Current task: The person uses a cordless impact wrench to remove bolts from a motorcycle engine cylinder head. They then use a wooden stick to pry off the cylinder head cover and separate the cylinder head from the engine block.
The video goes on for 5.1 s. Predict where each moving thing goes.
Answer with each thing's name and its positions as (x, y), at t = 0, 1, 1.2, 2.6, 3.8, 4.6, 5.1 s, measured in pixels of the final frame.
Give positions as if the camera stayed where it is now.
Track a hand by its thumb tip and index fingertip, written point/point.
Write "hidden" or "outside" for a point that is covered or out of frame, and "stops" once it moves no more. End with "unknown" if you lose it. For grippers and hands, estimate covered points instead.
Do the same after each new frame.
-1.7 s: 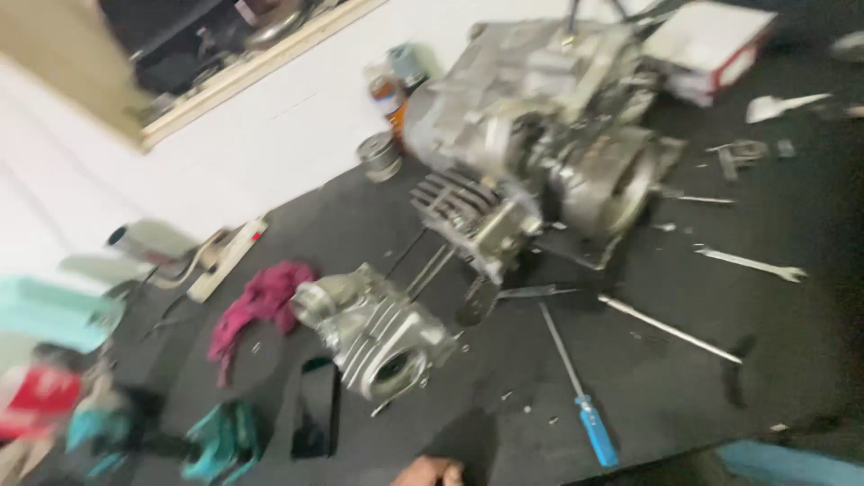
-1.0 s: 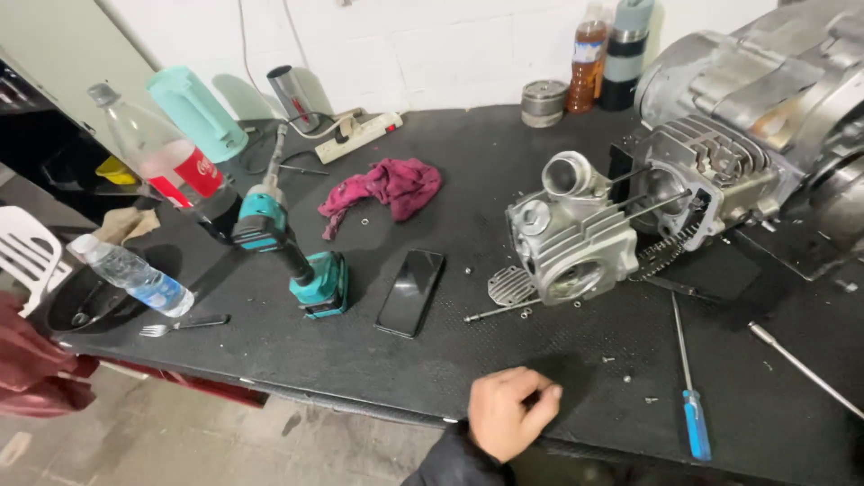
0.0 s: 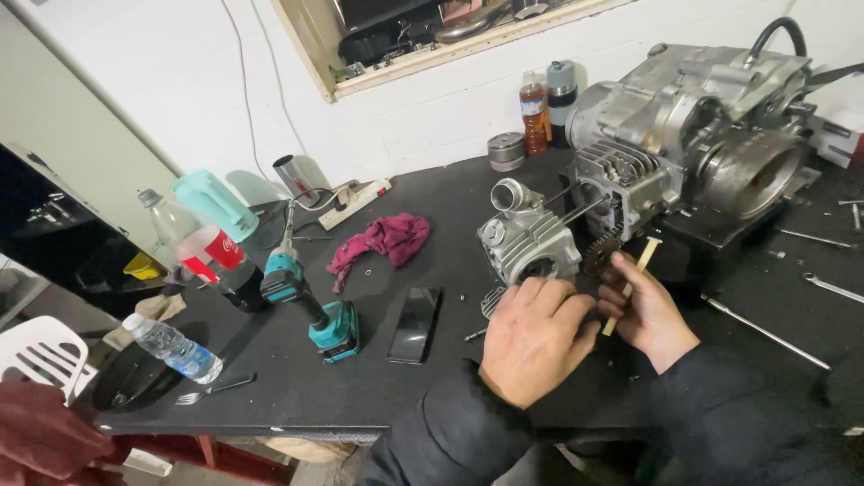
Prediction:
cream-colored flat stick: (630, 285) (621, 280) (620, 285) (664, 301) (588, 266) (583, 257) (588, 258)
left hand: (595, 330)/(589, 309) (612, 238)/(622, 201) (608, 236)/(623, 199) (582, 188)/(599, 156) (583, 192)/(596, 161) (587, 205)/(595, 168) (584, 194)/(597, 165)
right hand: (616, 260)/(618, 263) (608, 257)/(603, 264) (607, 260)/(600, 266) (658, 321)/(642, 292) (567, 319)/(585, 262) (560, 292)/(582, 272) (561, 297)/(578, 276)

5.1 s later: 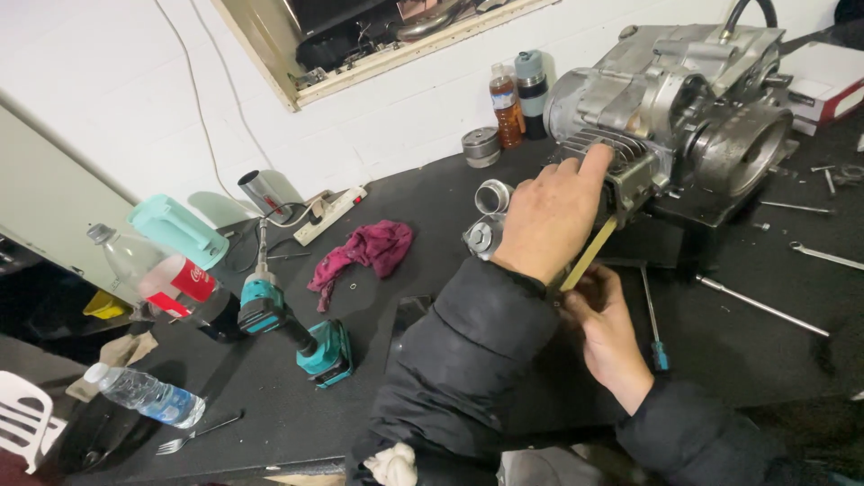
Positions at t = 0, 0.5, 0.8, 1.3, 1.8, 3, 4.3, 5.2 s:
cream-colored flat stick: (589, 254) (594, 254) (601, 253) (596, 244) (592, 241) (604, 231) (606, 228) hidden
right hand: (566, 297)/(580, 273) (581, 274)/(557, 272) (593, 277)/(579, 286) (602, 242)/(597, 262) (609, 230)/(601, 255) (591, 247)/(573, 248) (600, 240)/(589, 248) (616, 232)/(609, 242)

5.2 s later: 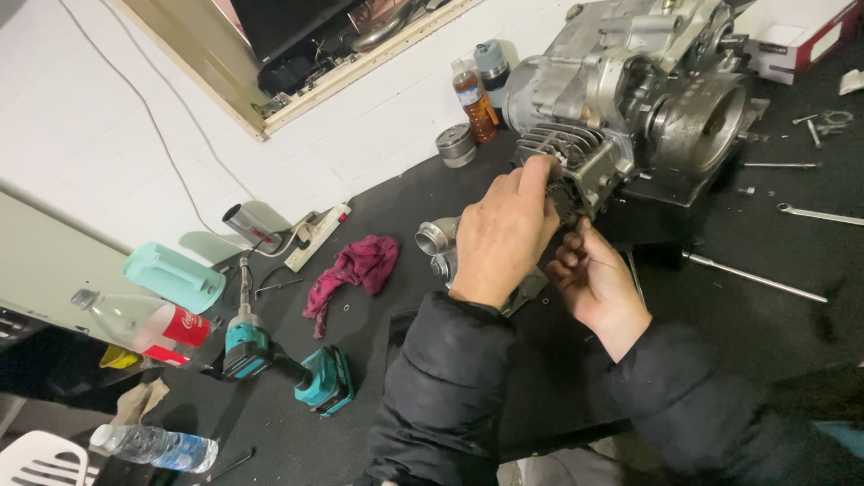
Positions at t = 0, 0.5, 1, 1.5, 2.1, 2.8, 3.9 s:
silver finned cylinder head: (447, 261) (447, 261) (447, 261) (447, 261) (447, 261) (488, 268) (483, 253)
left hand: (546, 204)/(545, 169) (547, 203)/(546, 167) (548, 216)/(546, 177) (559, 217)/(552, 162) (563, 201)/(556, 170) (483, 315)/(431, 254) (482, 308)/(417, 254)
right hand: (588, 220)/(583, 231) (593, 239)/(582, 222) (585, 268)/(575, 251) (553, 263)/(548, 233) (536, 285)/(543, 237) (554, 275)/(546, 230) (572, 284)/(558, 234)

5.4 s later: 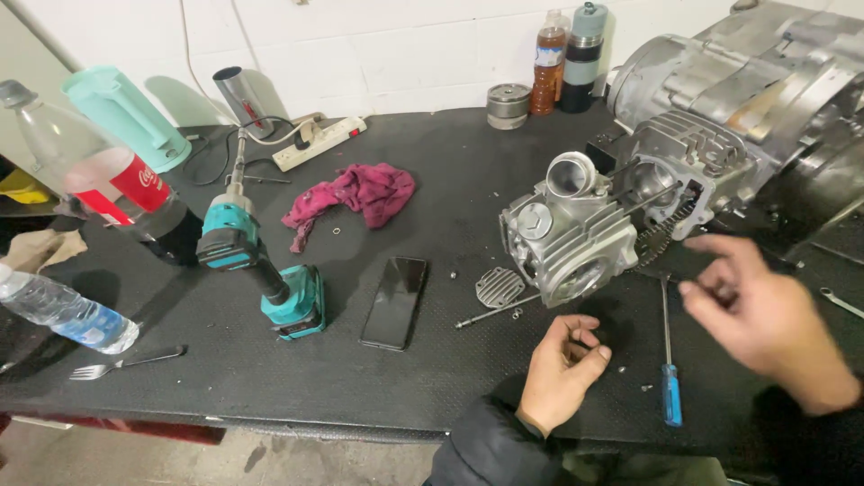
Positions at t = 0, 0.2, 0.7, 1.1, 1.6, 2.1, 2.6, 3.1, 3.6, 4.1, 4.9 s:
left hand: (606, 353)/(595, 324) (607, 357)/(597, 329) (604, 354)/(591, 328) (601, 354)/(589, 329) (600, 355)/(588, 329) (598, 355)/(587, 329) (598, 357)/(587, 331) (601, 355)/(590, 332) (602, 355)/(592, 333) (606, 356)/(596, 336) (631, 300)/(626, 279)
right hand: (687, 291)/(698, 243) (799, 179)/(753, 155) (676, 164)/(630, 170) (694, 164)/(650, 168) (678, 151)/(620, 153) (675, 153)/(626, 153) (719, 173)/(669, 169) (766, 224)/(698, 190) (719, 272)/(670, 233) (715, 292)/(676, 230) (659, 309)/(656, 251)

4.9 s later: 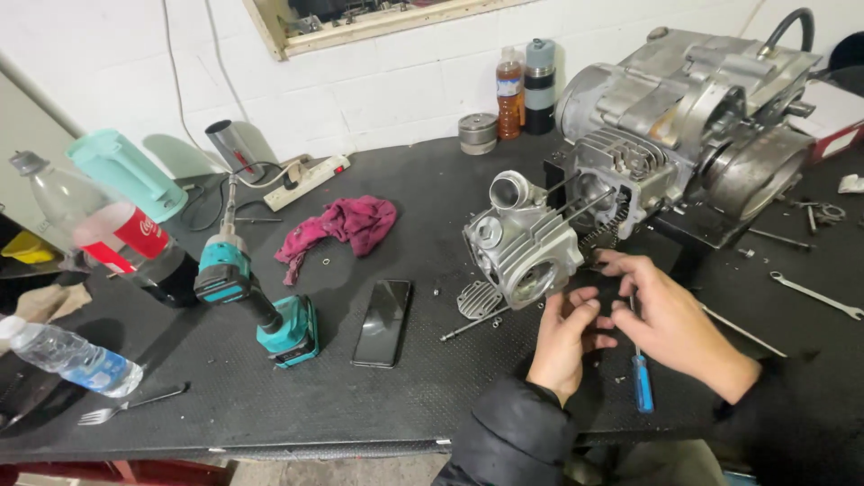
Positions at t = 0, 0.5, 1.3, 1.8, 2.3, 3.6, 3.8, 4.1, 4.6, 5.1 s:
silver finned cylinder head: (524, 247) (527, 247) (526, 246) (532, 243) (535, 243) (572, 227) (596, 222) (602, 209) (627, 208) (638, 208)
dark metal timing chain: (603, 232) (606, 235) (598, 219) (603, 213) (607, 215) (619, 210) (622, 210) (625, 212) (630, 213) (634, 215)
left hand: (593, 304)/(589, 285) (585, 300)/(578, 283) (515, 302)/(456, 231) (530, 299)/(464, 226) (534, 298)/(472, 224) (571, 290)/(530, 250) (593, 279)/(601, 257) (622, 269)/(613, 249) (634, 266)/(626, 255) (630, 268)/(632, 256)
right hand: (616, 310)/(607, 257) (652, 277)/(640, 246) (646, 245)/(622, 234) (644, 230)/(614, 238) (654, 224)/(623, 236) (667, 200)/(637, 216) (672, 208)/(642, 222) (680, 207)/(647, 215) (668, 235)/(653, 236) (637, 250)/(620, 228)

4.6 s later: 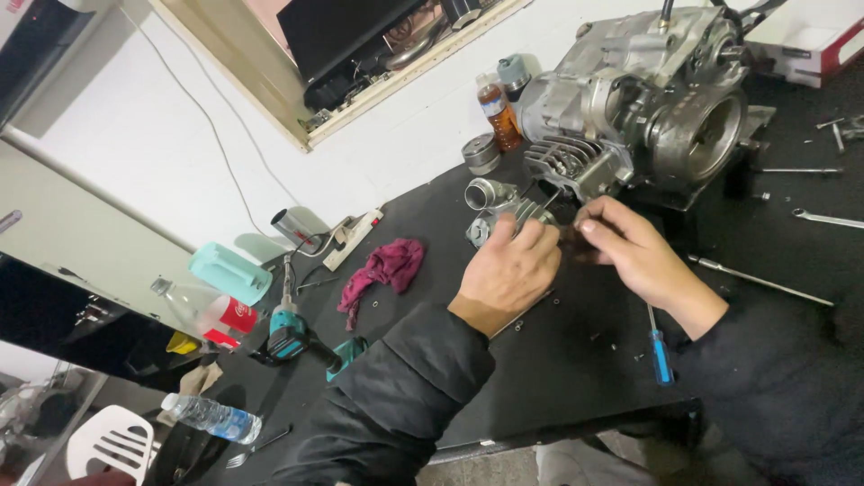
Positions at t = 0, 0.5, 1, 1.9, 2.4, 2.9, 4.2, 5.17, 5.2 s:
silver finned cylinder head: (508, 224) (514, 222) (516, 232) (513, 234) (513, 235) (514, 242) (507, 219) (514, 235) (514, 235)
left hand: (547, 266)/(541, 257) (542, 268)/(543, 257) (541, 296)/(527, 259) (553, 278)/(521, 256) (536, 257)/(490, 231) (520, 295)/(464, 236) (552, 262)/(550, 249) (521, 295)/(482, 238) (522, 295)/(484, 239)
right hand: (590, 227)/(582, 230) (581, 243)/(567, 225) (572, 225)/(567, 237) (577, 224)/(585, 263) (582, 246)/(570, 225) (585, 256)/(566, 224) (595, 257)/(569, 240) (587, 256)/(569, 221) (587, 255)/(570, 219)

